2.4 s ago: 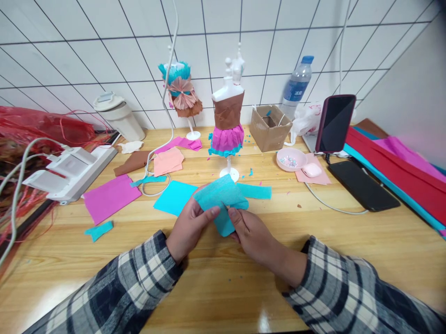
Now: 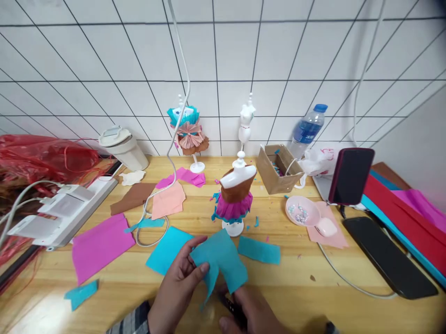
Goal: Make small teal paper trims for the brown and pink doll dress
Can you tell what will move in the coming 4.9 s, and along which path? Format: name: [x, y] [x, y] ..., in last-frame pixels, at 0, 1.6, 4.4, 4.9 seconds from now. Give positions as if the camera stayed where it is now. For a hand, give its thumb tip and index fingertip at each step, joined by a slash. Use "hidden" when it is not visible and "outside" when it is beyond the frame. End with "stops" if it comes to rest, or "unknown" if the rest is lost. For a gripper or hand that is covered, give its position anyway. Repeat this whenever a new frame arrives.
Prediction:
teal crepe paper sheet: [220, 259] [222, 271] stops
black thread snips: [231, 307] hidden outside [260, 330]

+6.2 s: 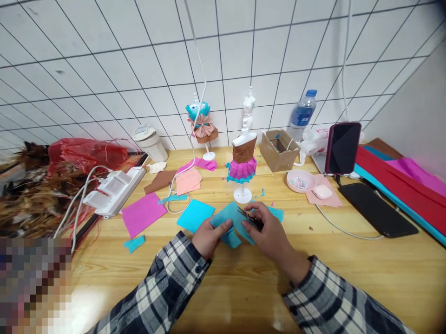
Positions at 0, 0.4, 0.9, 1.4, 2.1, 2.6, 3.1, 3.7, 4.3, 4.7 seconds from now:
teal crepe paper sheet: [232, 222] [226, 213] [226, 216] [230, 219] [233, 222] [232, 223] [233, 226] [233, 228] [231, 228] [234, 226]
black thread snips: [252, 219] [239, 228] [238, 232] stops
left hand: [233, 221]/[235, 219] [223, 211]/[224, 210] [227, 220]/[223, 208] [230, 223]/[223, 208] [233, 228]/[226, 208] [233, 228]/[226, 207] [230, 225]/[224, 206] [234, 230]/[228, 208] [231, 226]/[223, 206] [230, 224]/[221, 205]
right hand: [243, 222]/[245, 211] [242, 228]/[238, 241] [240, 232]/[236, 245] [238, 233]/[237, 248] [239, 234]/[240, 247] [238, 233]/[240, 247] [237, 234]/[240, 246] [237, 234]/[239, 245] [237, 233]/[236, 242] [237, 232]/[239, 244]

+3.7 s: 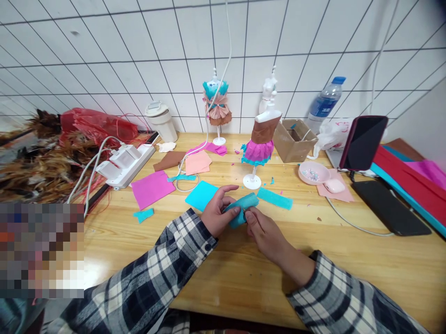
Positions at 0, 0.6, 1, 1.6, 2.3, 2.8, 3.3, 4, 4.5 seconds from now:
teal crepe paper sheet: [242, 207] [240, 207] [243, 206] [243, 207] [243, 210] [242, 208] [241, 217] [219, 207] [221, 210]
black thread snips: [246, 213] [245, 211] [246, 212] [246, 211] [246, 212] [245, 211] [246, 211] [255, 206] [251, 213]
left hand: [244, 208]/[238, 189] [241, 205]/[233, 186] [240, 203]/[231, 185] [240, 204]/[233, 186] [243, 207]/[235, 189] [241, 204]/[231, 192] [244, 209]/[236, 192] [219, 189]/[212, 176] [218, 191]/[220, 185]
right hand: [246, 213]/[246, 225] [245, 212]/[243, 222] [246, 211]/[246, 224] [247, 211]/[246, 225] [246, 211]/[242, 220] [246, 211]/[244, 222] [247, 211]/[246, 223] [252, 211]/[248, 210] [251, 216]/[250, 215]

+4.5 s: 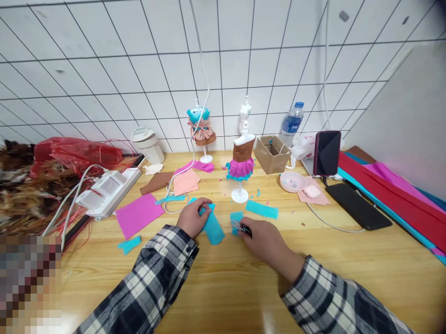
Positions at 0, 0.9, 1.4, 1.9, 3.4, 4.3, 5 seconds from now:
black thread snips: [242, 228] [225, 213] [209, 208] [218, 208] stops
thin roll of double-sided tape: [175, 203] [175, 203] [175, 203] [175, 203] [236, 212] [232, 211] [195, 196]
small teal paper piece: [236, 222] [206, 208] [200, 207] stops
left hand: [209, 209]/[210, 203] [210, 220]/[204, 210] [191, 199]/[188, 195] [163, 222]/[162, 215] [238, 231]/[247, 221] [237, 226]/[242, 220] [203, 202]/[205, 205]
right hand: [242, 231]/[242, 230] [224, 214]/[225, 208] [208, 213]/[209, 204] [258, 211]/[256, 209] [244, 227]/[251, 212] [254, 216]/[251, 217] [264, 220]/[262, 222]

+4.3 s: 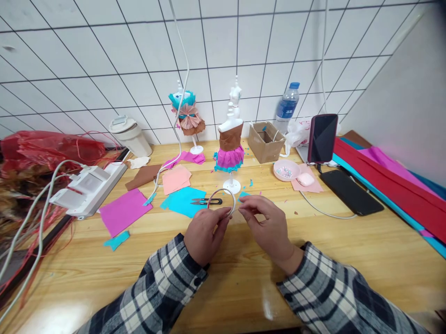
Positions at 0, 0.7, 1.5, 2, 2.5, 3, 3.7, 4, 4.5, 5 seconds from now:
thin roll of double-sided tape: [221, 204] [182, 190] [192, 195] stops
short piece of double-sided tape: hidden [241, 205] [233, 220] [232, 220] [225, 213] [229, 221] [230, 218] [226, 218] [224, 210] [227, 210]
left hand: [226, 220]/[232, 213] [190, 197]/[193, 199] [229, 223]/[227, 229] [229, 225]/[227, 231] [219, 214]/[226, 223] [229, 224]/[230, 225] [229, 221]/[228, 224] [224, 218]/[223, 223] [224, 212]/[224, 214] [227, 217]/[227, 220]
right hand: [243, 208]/[240, 210] [253, 213]/[251, 216] [237, 214]/[241, 214] [236, 214]/[238, 213] [231, 224]/[227, 221] [232, 220]/[230, 222] [231, 218]/[229, 220] [228, 220]/[223, 219] [228, 213]/[222, 210] [230, 210]/[227, 211]

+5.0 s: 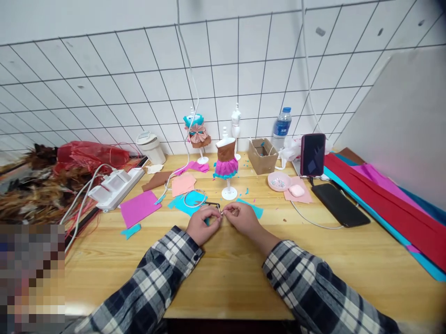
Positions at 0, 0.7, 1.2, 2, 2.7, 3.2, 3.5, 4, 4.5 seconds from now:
short piece of double-sided tape: [222, 212] [223, 212] [217, 222] [216, 227] [224, 223] [227, 221] [226, 218] [222, 224] [254, 202]
left hand: [221, 218]/[221, 221] [214, 221]/[212, 225] [216, 223]/[214, 227] [216, 227]/[215, 230] [219, 223]/[217, 228] [220, 221]/[223, 218] [218, 219]/[220, 226] [221, 223]/[222, 231] [224, 226]/[229, 223]
right hand: [225, 212]/[223, 213] [233, 208]/[232, 211] [269, 169]/[268, 170] [261, 172]/[260, 165] [233, 221]/[230, 223] [234, 220]/[231, 220] [238, 214]/[235, 209] [227, 226]/[222, 223] [257, 201]/[256, 201]

